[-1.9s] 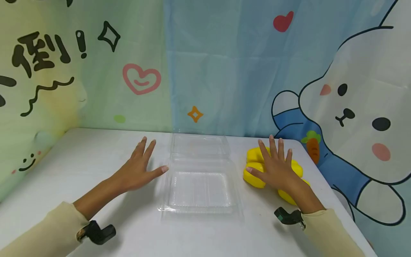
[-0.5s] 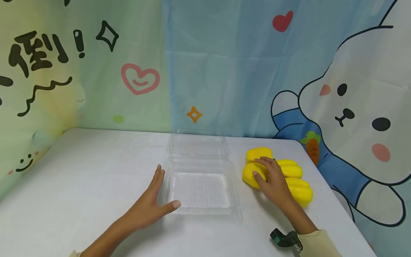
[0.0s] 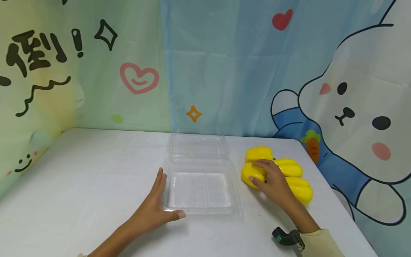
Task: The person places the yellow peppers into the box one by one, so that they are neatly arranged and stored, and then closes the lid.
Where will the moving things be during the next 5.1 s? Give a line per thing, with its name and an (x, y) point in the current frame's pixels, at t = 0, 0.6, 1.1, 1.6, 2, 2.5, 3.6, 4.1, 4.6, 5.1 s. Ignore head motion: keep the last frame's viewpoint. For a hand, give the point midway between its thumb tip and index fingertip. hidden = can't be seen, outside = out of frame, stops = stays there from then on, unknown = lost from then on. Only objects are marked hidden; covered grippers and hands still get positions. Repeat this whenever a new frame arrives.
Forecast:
yellow bell pepper: (254, 174) (254, 174) (254, 174) (255, 173) (254, 172) (253, 169) (237, 177) (229, 185) (223, 191) (221, 194)
right hand: (255, 170) (254, 172) (253, 171) (256, 169) (256, 167) (255, 167) (239, 176) (232, 184) (227, 190) (225, 189)

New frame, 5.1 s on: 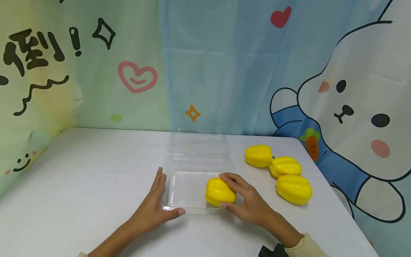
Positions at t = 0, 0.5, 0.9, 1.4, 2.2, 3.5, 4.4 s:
right hand: (225, 188) (224, 189) (223, 188) (224, 188) (223, 188) (232, 180) (281, 177)

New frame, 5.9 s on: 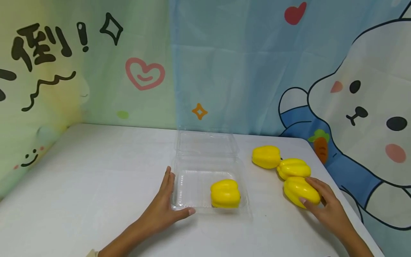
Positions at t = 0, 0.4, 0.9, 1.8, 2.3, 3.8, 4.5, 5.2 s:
yellow bell pepper: (302, 192) (300, 192) (296, 191) (276, 177) (269, 172) (241, 161) (231, 162) (229, 165)
right hand: (305, 185) (304, 185) (299, 185) (280, 172) (274, 169) (247, 157) (236, 157) (234, 161)

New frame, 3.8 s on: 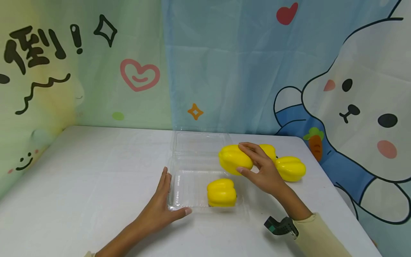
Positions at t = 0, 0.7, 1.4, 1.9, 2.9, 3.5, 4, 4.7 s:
yellow bell pepper: (236, 160) (227, 161) (225, 165) (224, 166) (223, 169) (221, 169) stops
right hand: (242, 156) (232, 156) (229, 160) (229, 162) (233, 160) (231, 163) (230, 165) (229, 166)

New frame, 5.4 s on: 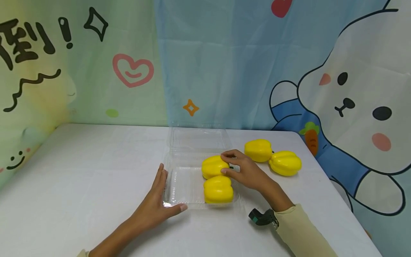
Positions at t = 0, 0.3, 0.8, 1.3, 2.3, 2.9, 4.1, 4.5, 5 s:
right hand: (225, 162) (226, 162) (228, 157) (229, 156) (245, 148) (258, 142) (260, 147) stops

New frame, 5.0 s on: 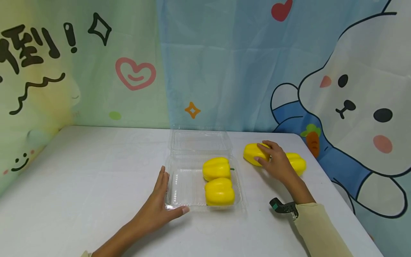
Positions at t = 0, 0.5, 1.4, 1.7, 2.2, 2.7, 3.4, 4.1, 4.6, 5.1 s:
yellow bell pepper: (257, 154) (256, 154) (251, 152) (248, 150) (241, 150) (234, 150) (222, 157) (204, 171) (195, 179) (189, 187)
right hand: (260, 151) (260, 149) (257, 146) (255, 145) (249, 147) (243, 148) (232, 156) (215, 168) (206, 176) (199, 184)

